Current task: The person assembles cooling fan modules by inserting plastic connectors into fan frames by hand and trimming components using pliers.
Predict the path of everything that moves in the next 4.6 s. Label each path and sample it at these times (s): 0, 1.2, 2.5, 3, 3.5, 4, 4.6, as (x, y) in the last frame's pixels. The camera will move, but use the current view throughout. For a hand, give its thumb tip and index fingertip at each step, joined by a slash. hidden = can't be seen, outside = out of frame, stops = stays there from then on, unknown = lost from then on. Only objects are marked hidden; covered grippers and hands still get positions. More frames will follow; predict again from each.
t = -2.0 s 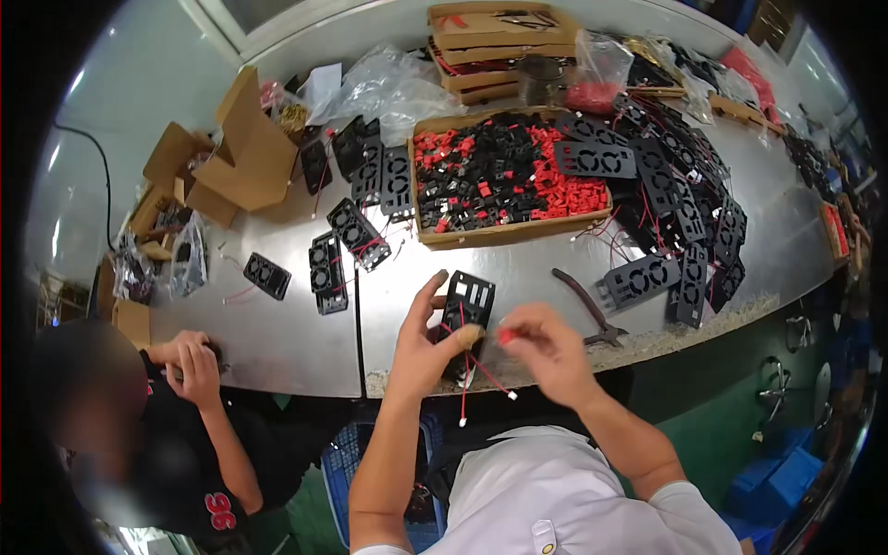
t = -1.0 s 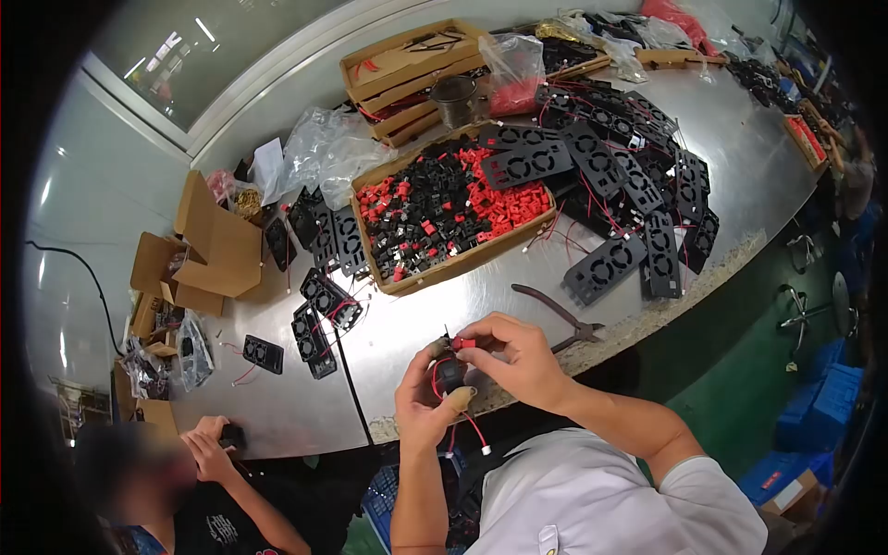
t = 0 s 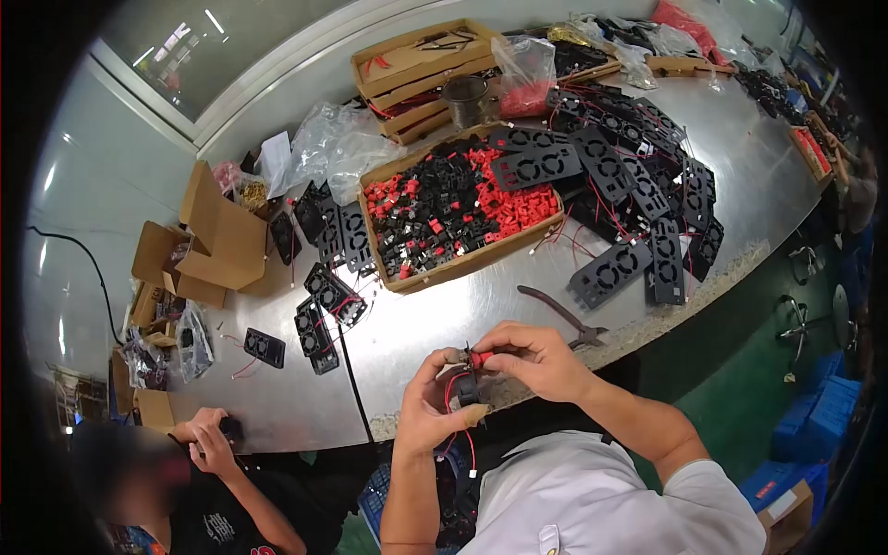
black dual-fan module with red wires: (466, 388) (477, 377) (444, 376) stops
red plastic connector: (480, 359) (489, 347) hidden hidden (460, 356) (459, 356) (467, 353)
small red plastic clip: hidden hidden hidden hidden (482, 335) (462, 349) (456, 358)
left hand: (485, 411)/(461, 354) (495, 399)/(468, 341) (449, 401)/(443, 355) stops
right hand: (489, 363)/(474, 352) (495, 356)/(483, 340) (466, 366)/(459, 354) (463, 365)/(459, 353) (484, 328)/(477, 308) (471, 357)/(471, 346) (471, 364)/(466, 356)

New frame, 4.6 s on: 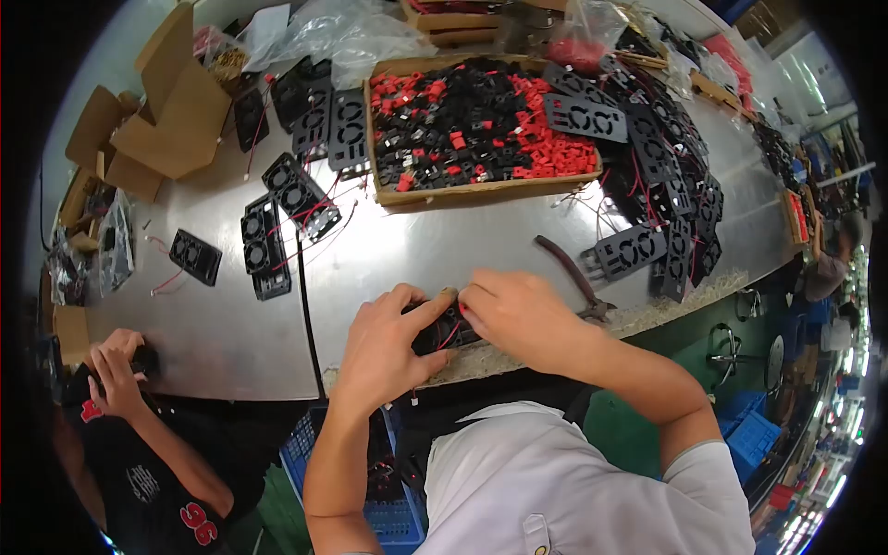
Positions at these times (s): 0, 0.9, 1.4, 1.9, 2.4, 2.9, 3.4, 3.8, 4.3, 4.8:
black dual-fan module with red wires: (444, 326) (475, 320) (480, 318) (477, 321) (477, 319) (477, 317) (481, 296) (476, 314) stops
red plastic connector: (475, 303) (491, 300) (496, 302) hidden hidden hidden hidden (490, 296) stops
small red plastic clip: (463, 307) hidden hidden (496, 300) stops
left hand: (443, 356)/(446, 296) (472, 353)/(475, 290) (477, 348)/(475, 289) (476, 351)/(474, 291) (475, 349)/(469, 288) (471, 347)/(470, 288) (467, 341)/(469, 304) (472, 345)/(472, 283) stops
right hand: (479, 318)/(476, 306) (506, 316)/(500, 288) (510, 322)/(510, 292) (499, 311)/(503, 298) (496, 311)/(497, 294) (493, 310)/(493, 293) (450, 341)/(438, 318) (561, 339)/(560, 275) (579, 299)/(576, 229) (618, 234)/(557, 246)

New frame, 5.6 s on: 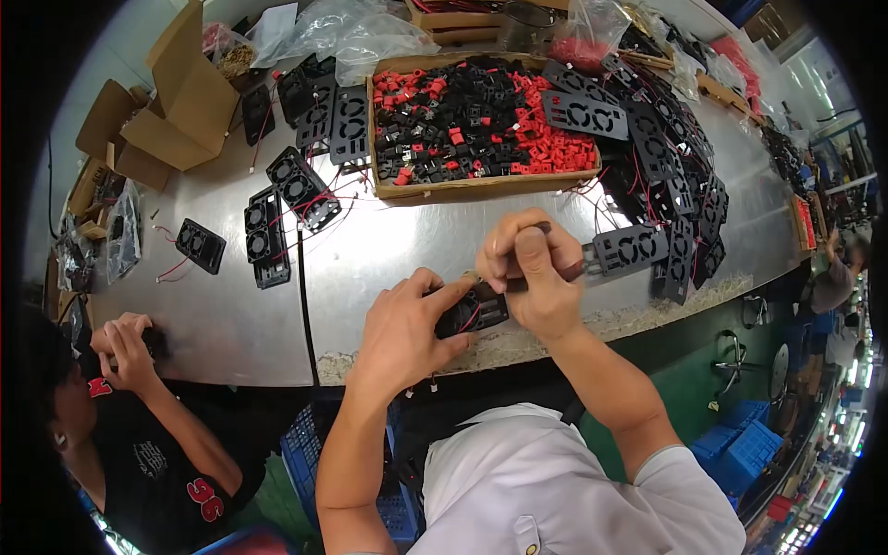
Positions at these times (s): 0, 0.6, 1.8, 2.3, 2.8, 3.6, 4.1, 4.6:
black dual-fan module with red wires: (469, 311) (471, 308) (471, 306) (471, 309) (457, 298) (480, 302) stops
dark-handled pliers: (530, 271) (542, 267) (545, 274) (545, 283) (487, 360) (537, 258) (525, 260) (516, 262)
left hand: (463, 340)/(464, 285) (464, 340)/(463, 282) (467, 340)/(462, 283) (466, 342)/(462, 282) (426, 314)/(466, 276) (479, 333)/(469, 276) stops
right hand: (528, 234)/(496, 250) (552, 234)/(521, 238) (560, 245)/(522, 227) (547, 259)/(516, 250) (472, 415)/(464, 384) (536, 219)/(506, 209) (514, 232)/(494, 204) (529, 229)/(499, 195)

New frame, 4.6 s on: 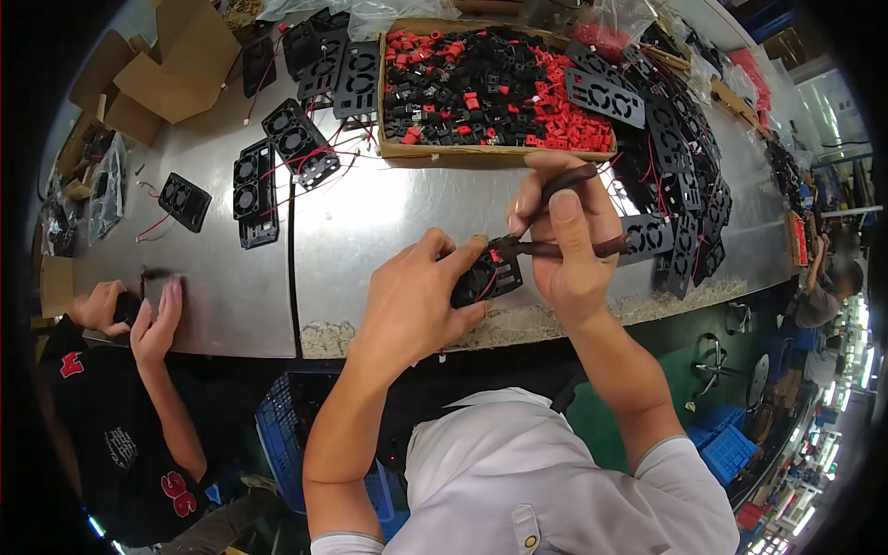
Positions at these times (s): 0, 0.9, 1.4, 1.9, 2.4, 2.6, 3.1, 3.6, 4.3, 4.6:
black dual-fan module with red wires: (484, 275) (486, 275) (470, 262) (488, 278) (493, 278) (491, 280) (484, 276) (486, 273) (498, 281) (406, 280)
red plastic connector: (495, 255) (497, 257) (501, 257) (505, 257) (506, 260) (507, 259) (503, 259) (506, 255) (450, 257) (421, 259)
small red plastic clip: (495, 255) (497, 257) (501, 257) (505, 257) (506, 260) (507, 259) (503, 259) (506, 255) (450, 257) (421, 259)
dark-handled pliers: (548, 229) (547, 223) (520, 324) (562, 225) (563, 232) (556, 233) (586, 293) (588, 277) (559, 236) (615, 244)
left hand: (476, 307)/(480, 244) (475, 309)/(474, 250) (448, 283)/(493, 245) (479, 312)/(487, 245) (481, 312)/(487, 245) (480, 312)/(486, 243) (484, 308)/(482, 244) (489, 310)/(483, 245) (481, 309)/(496, 250) (415, 321)/(394, 248)
right hand: (566, 195)/(529, 158) (528, 168)/(505, 184) (500, 382)/(477, 361) (586, 189)/(560, 146) (576, 194)/(545, 162) (559, 199)/(534, 167) (609, 298)/(577, 273) (623, 289)/(593, 233) (592, 186)/(571, 185) (706, 308)/(595, 170)

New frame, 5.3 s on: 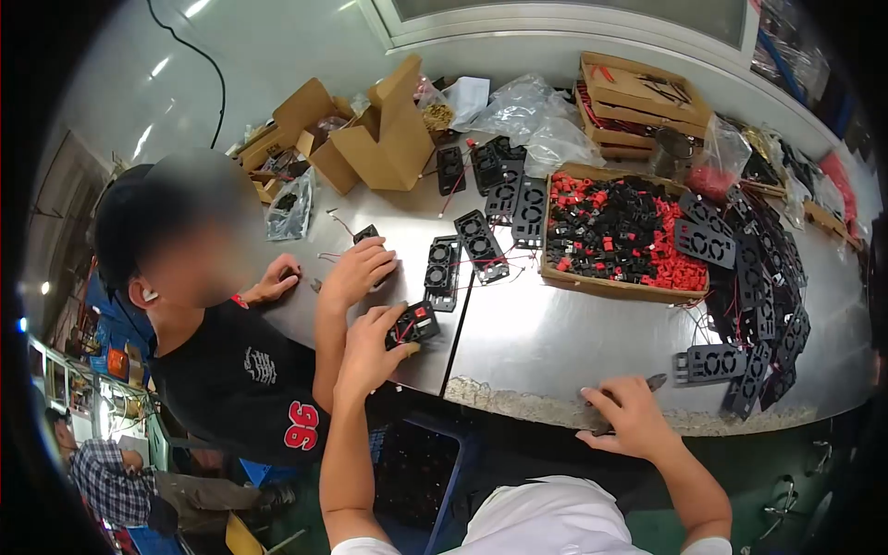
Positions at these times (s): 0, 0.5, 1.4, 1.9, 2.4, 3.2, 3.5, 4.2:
black dual-fan module with red wires: (411, 326) (383, 296) (341, 263) stops
red plastic connector: (420, 314) (393, 282) hidden hidden hidden hidden hidden hidden
small red plastic clip: (420, 314) (393, 282) hidden hidden hidden hidden hidden hidden
dark-handled pliers: (624, 402) (641, 366) (650, 364) stops
black dual-fan module with red wires: (705, 244) (705, 244) (705, 244) (705, 244) (697, 240) (741, 247) (736, 251) (724, 259)
left hand: (415, 348)/(403, 307) (386, 315)/(377, 278) (716, 444)/(741, 433) (692, 509)/(697, 516) (707, 536)/(755, 452) (220, 355)/(226, 193) (184, 357)/(183, 198) (607, 355)/(609, 298)
right hand: (584, 438)/(586, 396) (603, 412)/(596, 387) unknown

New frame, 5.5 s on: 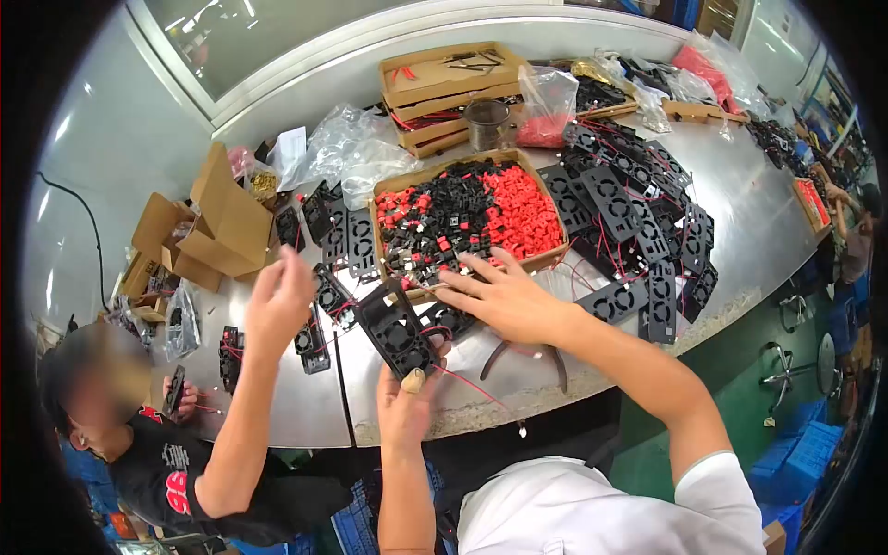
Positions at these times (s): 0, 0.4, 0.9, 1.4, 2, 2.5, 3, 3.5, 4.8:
black dual-fan module with red wires: (395, 330) (372, 340) (348, 350) (420, 332) (460, 325) (418, 312) (404, 331) (403, 321) (459, 362)
black dual-fan module with red wires: (451, 318) (430, 317) (436, 334) (540, 275) (543, 306) (555, 289) (518, 313) (543, 302) (502, 324)
left hand: (415, 372)/(413, 338) (394, 378)/(374, 337) (358, 387)/(343, 344) (378, 368)/(388, 337) (425, 347)/(421, 344) (405, 350)/(397, 349) (422, 391)/(420, 332) (434, 375)/(418, 325) (465, 358)/(463, 341)
right hand: (479, 308)/(445, 288) (460, 317)/(448, 302) (459, 349)/(439, 313) (570, 299)/(552, 249) (571, 331)/(553, 289) (587, 320)/(578, 277) (548, 346)/(531, 301) (566, 338)/(568, 287) (541, 364)/(543, 362)

